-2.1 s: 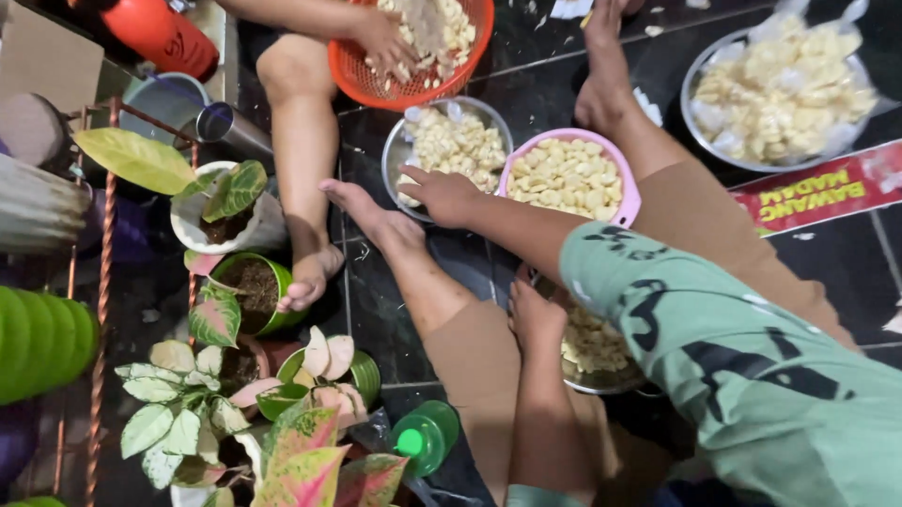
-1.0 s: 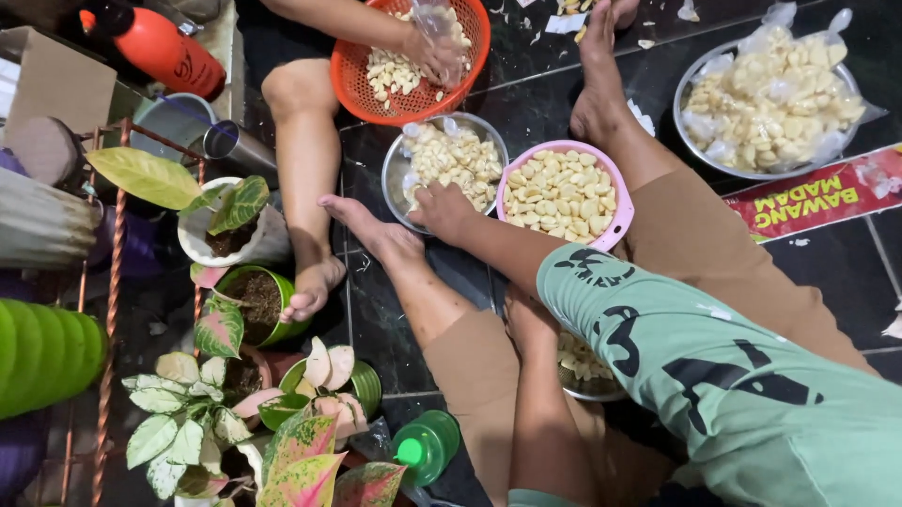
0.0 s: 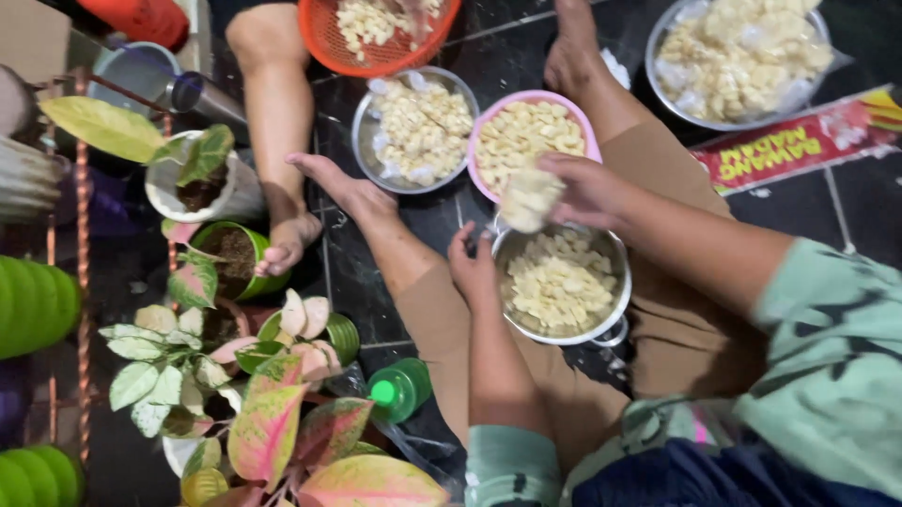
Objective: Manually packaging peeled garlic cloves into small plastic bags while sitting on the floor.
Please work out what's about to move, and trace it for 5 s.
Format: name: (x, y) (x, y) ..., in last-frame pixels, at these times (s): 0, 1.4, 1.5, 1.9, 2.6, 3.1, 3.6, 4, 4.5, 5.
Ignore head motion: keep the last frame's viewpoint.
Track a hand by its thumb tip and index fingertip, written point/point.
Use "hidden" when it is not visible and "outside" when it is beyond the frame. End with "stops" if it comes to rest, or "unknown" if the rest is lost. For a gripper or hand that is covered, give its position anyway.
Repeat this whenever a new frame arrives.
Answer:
small clear plastic garlic bag: (530, 199) (755, 351) (701, 352) (630, 370) (616, 381) (622, 383) (637, 390) (656, 428) (625, 398) (625, 397)
left hand: (489, 236)/(472, 224) (668, 422)/(658, 386) (637, 408)/(640, 383) (583, 372)/(582, 361) (585, 370)/(580, 366) (596, 372)/(592, 367) (630, 390)/(602, 368) (622, 400)/(603, 378) (618, 383)/(606, 369) (625, 388)/(599, 366)
right hand: (546, 166)/(538, 168) (790, 277)/(722, 292) (714, 295)/(677, 300) (644, 327)/(612, 324) (605, 381)/(592, 360) (604, 358)/(601, 362) (650, 342)/(650, 344) (697, 342)/(683, 356) (627, 336)/(616, 334) (615, 363)/(615, 356)

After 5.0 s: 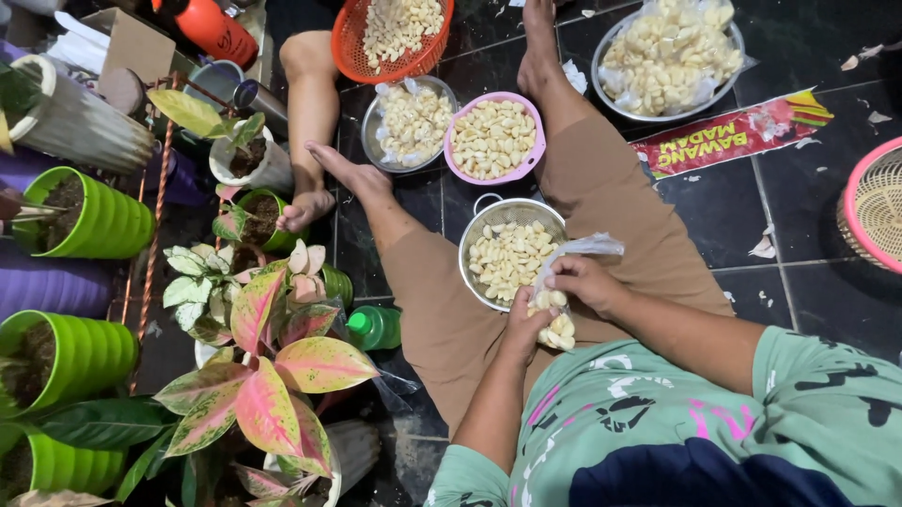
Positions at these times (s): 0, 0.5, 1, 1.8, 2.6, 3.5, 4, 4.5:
pink-rimmed mesh basket: (875, 206) (875, 206) (875, 206) (875, 206) (875, 206) outside outside outside
small clear plastic garlic bag: (555, 317) (556, 313) (557, 311) (565, 319) (561, 325) (541, 324) (538, 320) (536, 316)
left hand: (556, 310)/(541, 295) (536, 294)/(543, 281) (542, 294)/(536, 287) (554, 299)/(545, 292) (541, 308)/(544, 296) (520, 309)/(539, 297) unknown
right hand: (545, 282)/(547, 277) (537, 286)/(538, 288) (546, 291)/(543, 278) (550, 288)/(547, 285) (653, 209)/(632, 212) (802, 88)/(801, 76) outside outside

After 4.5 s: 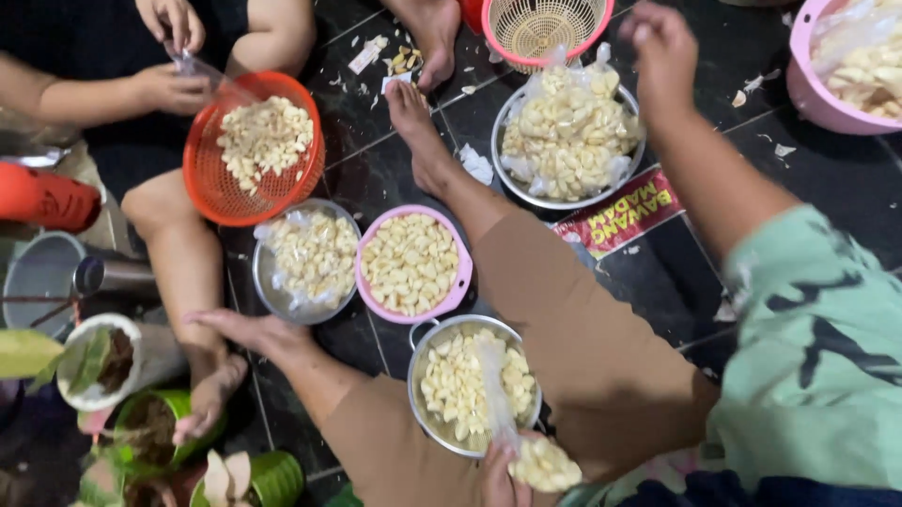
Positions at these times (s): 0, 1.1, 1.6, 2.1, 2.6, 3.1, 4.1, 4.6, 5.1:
pink plastic bowl: (413, 263) (413, 263) (413, 263) (413, 263) (413, 263) (413, 263) (413, 263) (413, 263) (437, 247)
small clear plastic garlic bag: (536, 458) (553, 466) (512, 430) (528, 417) (532, 439) (480, 465) (503, 444) (477, 398) (477, 338)
left hand: (508, 451)/(521, 431) (555, 465)/(544, 439) (509, 442)/(472, 404) (546, 465)/(498, 406) (537, 440)/(501, 419) (537, 435)/(486, 417) (527, 440)/(476, 422) (495, 413)/(491, 400) (498, 365)/(491, 358)
right hand: (636, 42)/(631, 28) (529, 329)/(511, 328) (535, 442)/(507, 375) (549, 453)/(531, 423) (557, 479)/(551, 472) outside (551, 490)/(560, 487) (508, 340)/(502, 318) (475, 258)/(481, 252)

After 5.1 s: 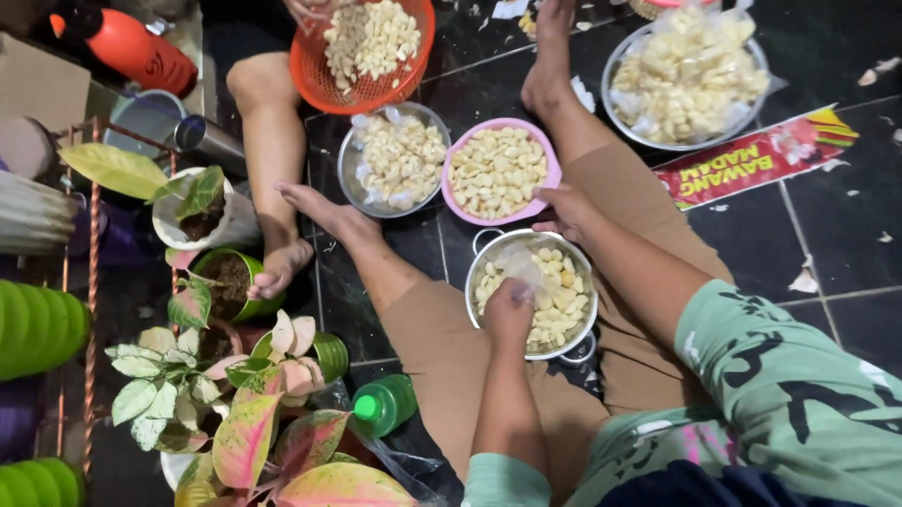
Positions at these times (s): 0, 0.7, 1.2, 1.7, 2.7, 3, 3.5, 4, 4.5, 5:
pink plastic bowl: (500, 170) (408, 56) hidden hidden outside outside outside stops
small clear plastic garlic bag: (517, 268) (508, 264) (503, 258) (501, 279) (572, 274) (539, 309) (577, 324) (588, 335) (616, 376) (559, 343)
left hand: (532, 296)/(527, 288) (531, 294)/(527, 295) (530, 304)/(524, 295) (527, 305)/(521, 304) (561, 286)/(544, 271) (510, 319)/(506, 294) (570, 340)/(555, 302) (595, 351)/(566, 320) (601, 355)/(576, 316) (535, 334)/(516, 333)
right hand: (533, 188)/(537, 188) (449, 38)/(446, 26) unknown

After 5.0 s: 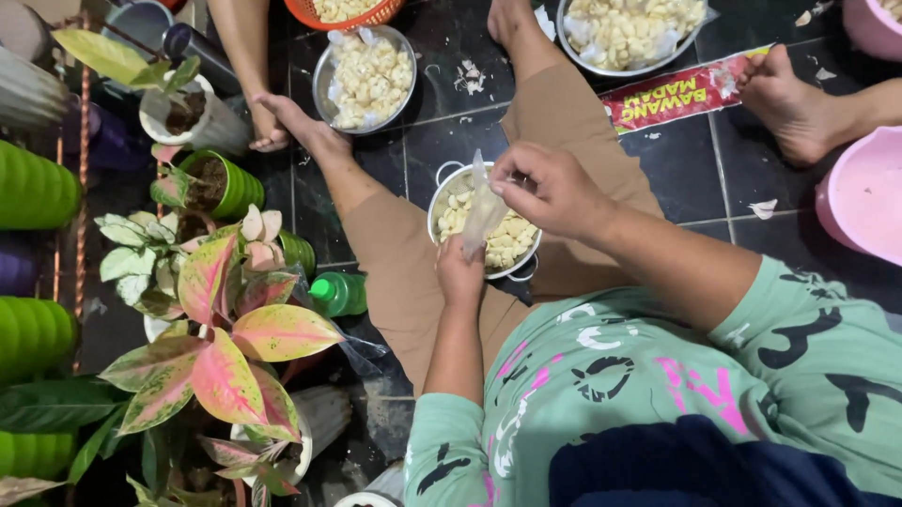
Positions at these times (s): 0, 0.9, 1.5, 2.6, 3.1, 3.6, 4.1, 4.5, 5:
metal colander with two handles: (485, 221) (485, 221) (485, 221) (485, 215) (600, 247) (585, 259) (584, 265) (647, 224) (555, 175)
small clear plastic garlic bag: (481, 211) (410, 22) outside (456, 33) stops
left hand: (486, 245)/(471, 244) (491, 253)/(461, 220) (492, 240)/(470, 212) (426, 309)/(414, 295) (441, 299)/(433, 286) (452, 294)/(444, 284) (607, 164)/(602, 143) (619, 110)/(605, 126) (590, 213)/(563, 204)
right hand: (496, 188)/(498, 185) (536, 53)/(552, 47) (499, 84)/(503, 58) (528, 178)/(524, 178) (679, 217)/(675, 219) (671, 232)/(661, 228) (667, 267)/(652, 255) (740, 244)/(727, 236) (631, 169)/(629, 145)

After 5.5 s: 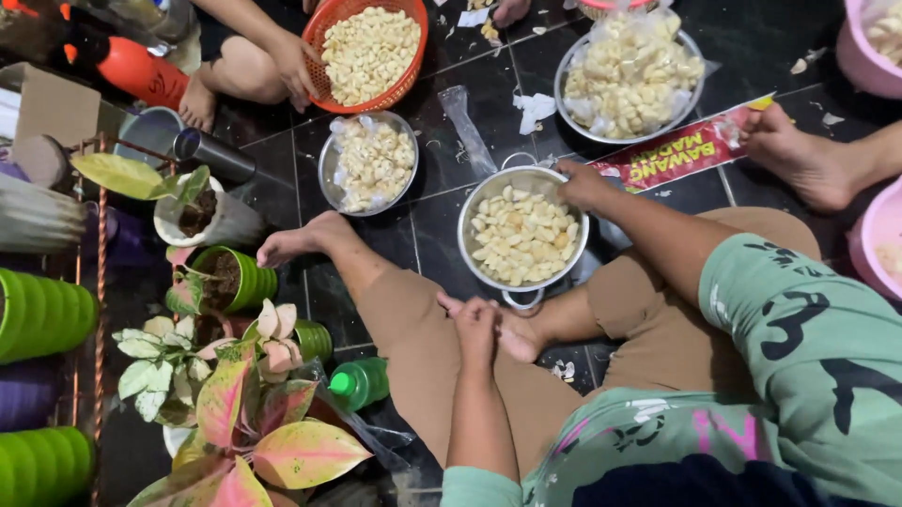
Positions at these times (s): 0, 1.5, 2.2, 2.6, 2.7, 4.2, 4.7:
small clear plastic garlic bag: hidden hidden (657, 109) (546, 190) (494, 263) (496, 278) (556, 170)
left hand: (490, 309)/(493, 311) (521, 295)/(511, 273) (528, 289)/(528, 282) (512, 288)/(465, 260) (527, 289)/(469, 255) (464, 280)/(456, 274) (392, 302)/(385, 300)
right hand: (558, 201)/(549, 183) (577, 157)/(573, 146) (640, 115)/(648, 117) (549, 214)/(544, 205) (520, 257)/(514, 252) (516, 271)/(511, 248) (572, 156)/(570, 135)

